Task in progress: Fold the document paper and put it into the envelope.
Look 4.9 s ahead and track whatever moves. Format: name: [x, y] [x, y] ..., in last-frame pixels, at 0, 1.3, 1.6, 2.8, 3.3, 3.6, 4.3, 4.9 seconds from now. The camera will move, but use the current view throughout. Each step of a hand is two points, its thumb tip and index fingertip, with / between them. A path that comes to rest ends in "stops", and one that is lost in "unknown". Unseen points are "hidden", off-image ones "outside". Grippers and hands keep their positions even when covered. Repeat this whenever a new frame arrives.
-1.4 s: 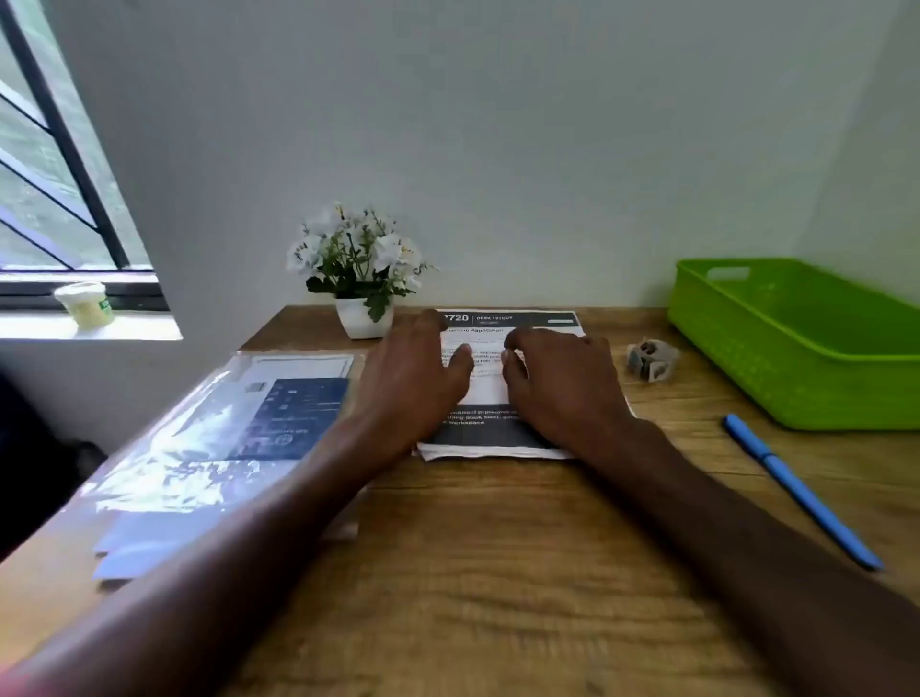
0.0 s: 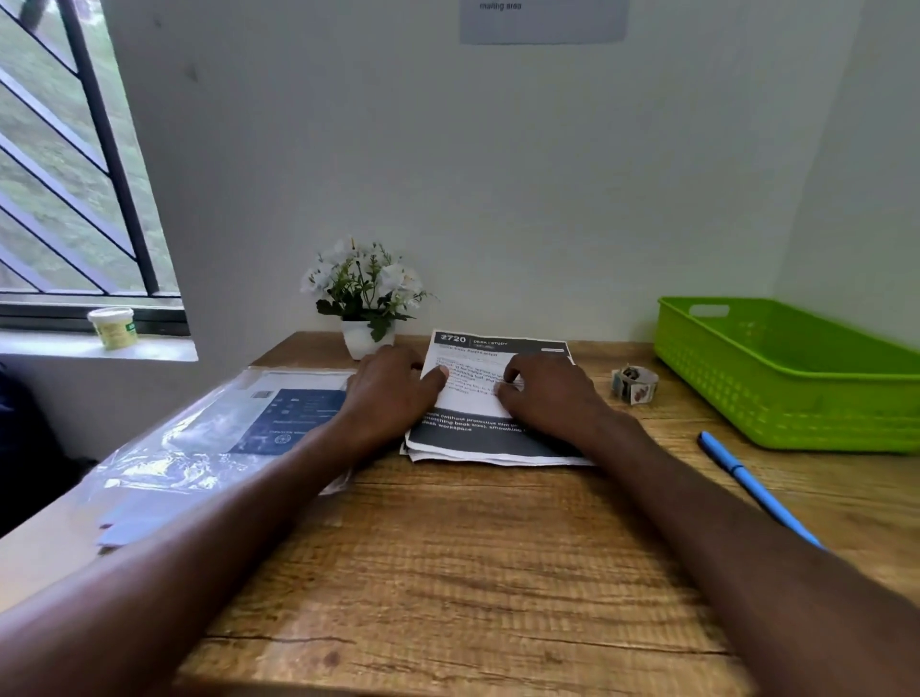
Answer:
printed document sheet: [486, 391] [492, 336] [500, 374] [506, 373] [510, 368] [501, 380] [505, 393] [506, 394]
left hand: [449, 365]/[436, 368] [427, 315]/[430, 299] [437, 318]/[442, 300] [426, 304]/[424, 315] [427, 299]/[427, 315] [418, 311]/[424, 298] [445, 319]/[440, 317] [462, 308]/[460, 308]
right hand: [497, 386]/[504, 386] [553, 291]/[584, 271] [555, 320]/[556, 311] [569, 310]/[572, 308] [578, 316]/[578, 305] [586, 327]/[574, 303] [552, 311]/[563, 292] [516, 311]/[514, 310]

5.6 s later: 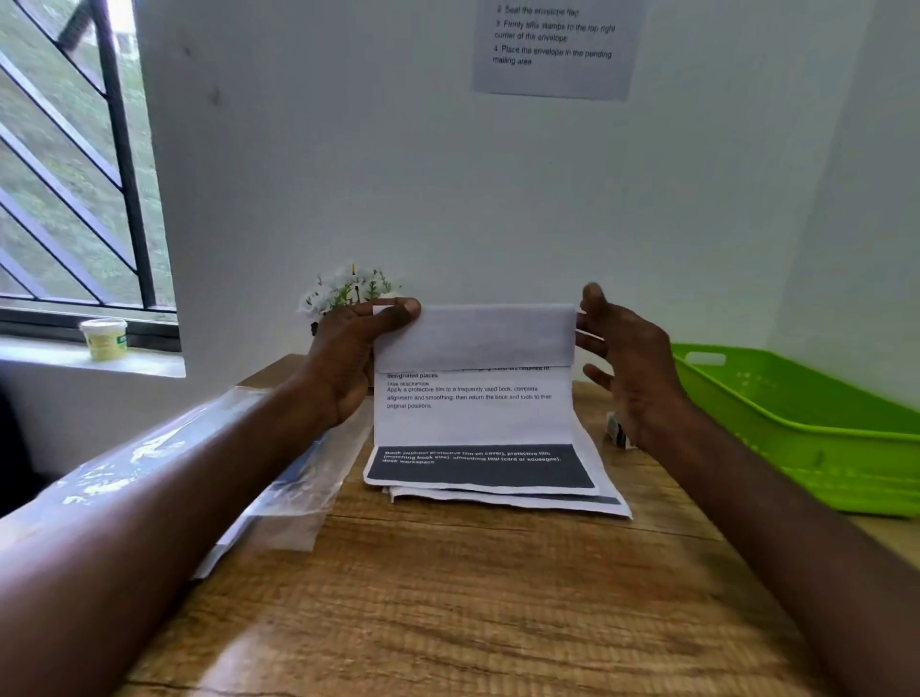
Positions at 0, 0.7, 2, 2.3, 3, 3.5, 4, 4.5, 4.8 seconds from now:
printed document sheet: [474, 395] [504, 399] [497, 380] [494, 384] [481, 395] [474, 410] [487, 412] [467, 385] [471, 376]
left hand: [418, 310]/[418, 311] [405, 293]/[417, 310] [432, 349]/[432, 340] [423, 353]/[425, 334] [404, 317]/[418, 330] [427, 324]/[427, 324] [467, 332]/[463, 334] [415, 306]/[415, 306] [408, 304]/[401, 306]
right hand: [584, 289]/[574, 304] [577, 316]/[584, 319] [557, 349]/[565, 339] [555, 349]/[567, 337] [573, 349]/[563, 344] [563, 322]/[557, 322] [504, 348]/[503, 342] [558, 336]/[555, 337] [595, 293]/[578, 311]

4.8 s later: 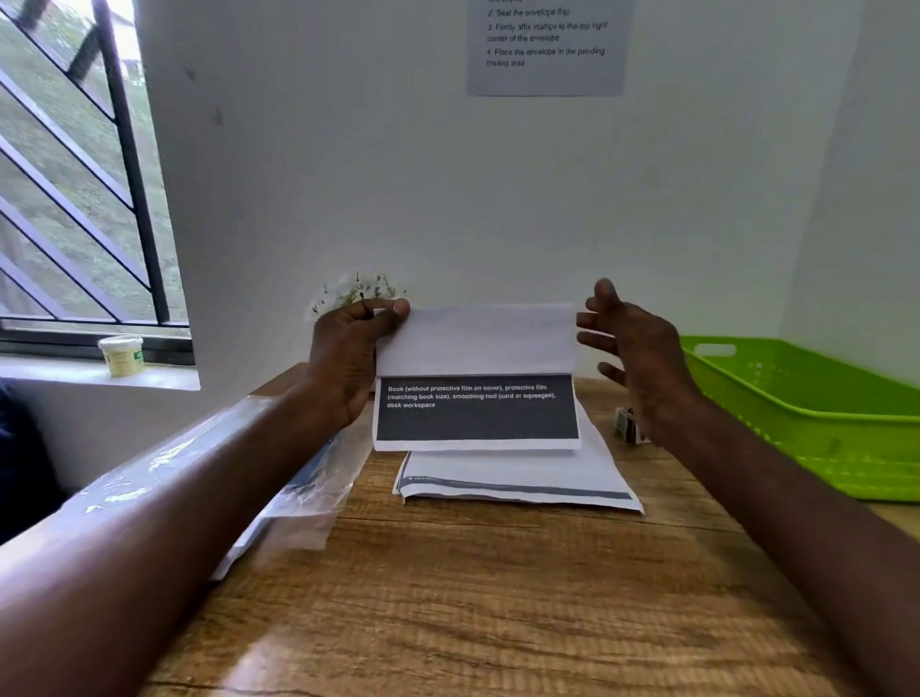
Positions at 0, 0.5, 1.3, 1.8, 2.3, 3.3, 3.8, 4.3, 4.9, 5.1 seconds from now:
printed document sheet: [476, 377] [488, 389] [512, 373] [497, 351] [498, 349] [490, 379] [485, 366] [471, 342] [488, 346] [484, 357]
left hand: [410, 307]/[404, 310] [412, 307]/[411, 316] [452, 364]/[454, 354] [441, 359]/[441, 347] [425, 359]/[425, 344] [423, 333]/[425, 327] [450, 327]/[451, 327] [396, 303]/[398, 303] [409, 313]/[408, 313] [408, 317]/[400, 319]
right hand: [596, 288]/[581, 307] [559, 327]/[559, 323] [572, 314]/[580, 322] [537, 364]/[544, 348] [549, 364]/[555, 337] [557, 334]/[557, 333] [510, 343]/[504, 343] [583, 323]/[580, 326] [572, 298]/[556, 311] [561, 328]/[563, 325]

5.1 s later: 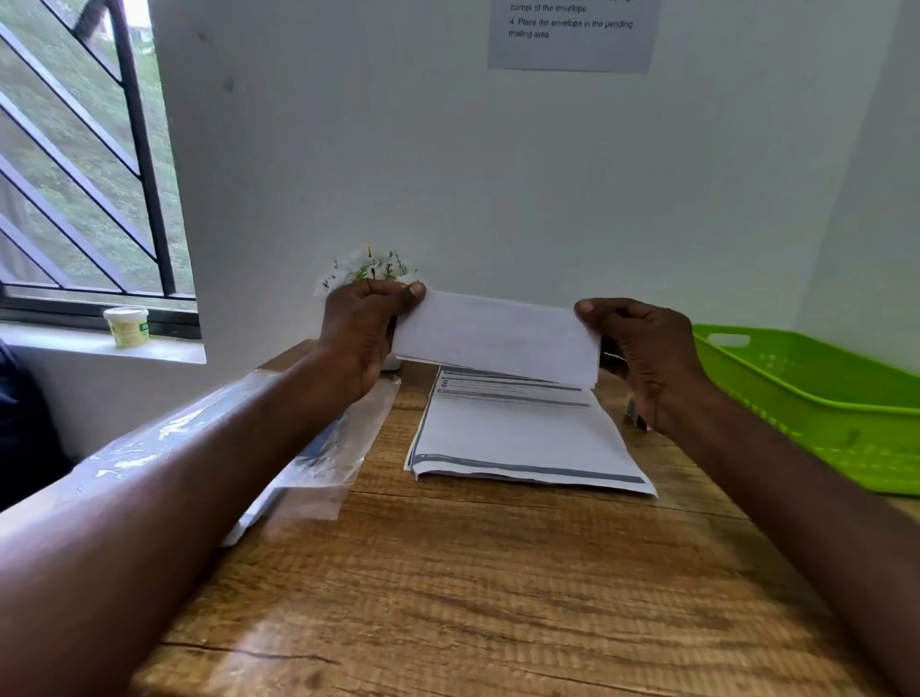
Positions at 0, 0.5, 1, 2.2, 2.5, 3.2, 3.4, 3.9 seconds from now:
printed document sheet: [497, 338] [511, 357] [509, 382] [521, 587] [507, 601] [543, 606] [538, 622] [543, 610]
left hand: [421, 295]/[414, 296] [439, 306]/[430, 317] [475, 335]/[456, 340] [516, 574]/[487, 490] [475, 583]/[410, 491] [492, 604]/[417, 506] [493, 603]/[429, 508] [497, 598]/[423, 533]
right hand: [577, 311]/[580, 308] [590, 318]/[592, 309] [572, 346]/[579, 337] [544, 565]/[535, 497] [550, 580]/[557, 505] [626, 601]/[662, 529] [614, 579]/[627, 485] [653, 597]/[658, 525]

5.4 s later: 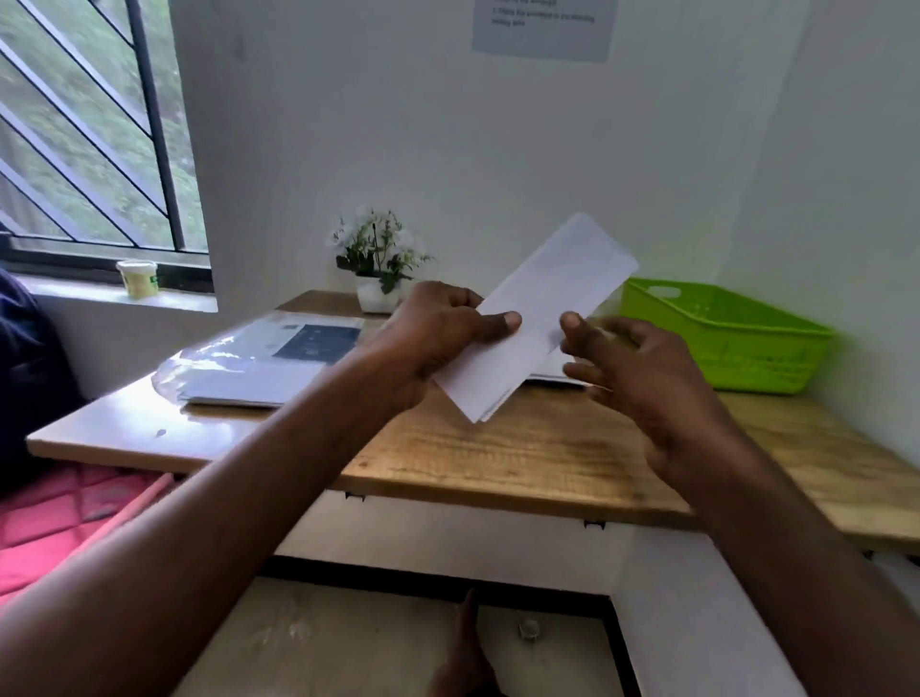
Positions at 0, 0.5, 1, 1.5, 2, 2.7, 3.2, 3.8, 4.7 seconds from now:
printed document sheet: [533, 313] [501, 319] [497, 343] [492, 342] stops
long white envelope: [263, 369] [263, 369] [263, 369] [263, 369] [263, 369] [239, 374] [249, 376] [236, 377] [242, 353]
left hand: [515, 323]/[500, 331] [443, 294]/[440, 300] [437, 333]/[441, 332] [278, 335]/[285, 336] [282, 335]/[290, 333] [284, 327]/[284, 334] [272, 329]/[279, 337] [270, 328]/[279, 332] [276, 308]/[270, 330]
right hand: [563, 317]/[575, 321] [514, 307]/[505, 296] [503, 326]/[503, 321] [365, 320]/[366, 321] [227, 400]/[234, 373] [223, 400]/[222, 383] [196, 400]/[200, 387] [198, 396]/[169, 384] [245, 358]/[235, 342]

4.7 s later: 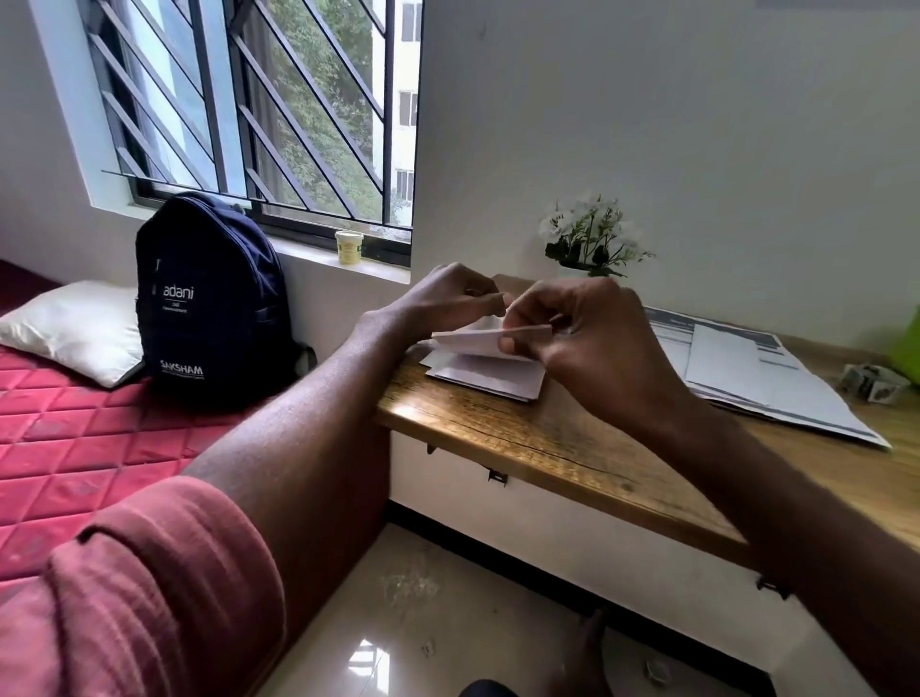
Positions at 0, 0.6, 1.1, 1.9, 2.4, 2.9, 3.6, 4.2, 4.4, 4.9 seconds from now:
printed document sheet: [724, 362] [724, 362] [724, 362] [752, 360] [745, 369] [740, 363] [735, 354] [767, 264] [792, 267] [802, 255]
long white envelope: [486, 341] [701, 282] [678, 342] [662, 388] [654, 399] [633, 393] [628, 392] [653, 397] [661, 407] [654, 405]
left hand: [508, 297]/[496, 318] [549, 279]/[544, 300] [783, 279]/[767, 295] [671, 293]/[690, 288] [667, 298]/[663, 309] [651, 306]/[645, 315] [651, 298]/[647, 315] [705, 285]/[689, 311] [719, 319]/[716, 321] [724, 332]/[709, 334]
right hand: [503, 349]/[500, 332] [802, 204]/[805, 177] [781, 264]/[768, 247] [715, 352]/[765, 361] [719, 347]/[738, 358] [698, 347]/[750, 362] [706, 366]/[751, 342] [759, 292]/[782, 271] [768, 298]/[791, 286] [778, 287]/[798, 276]

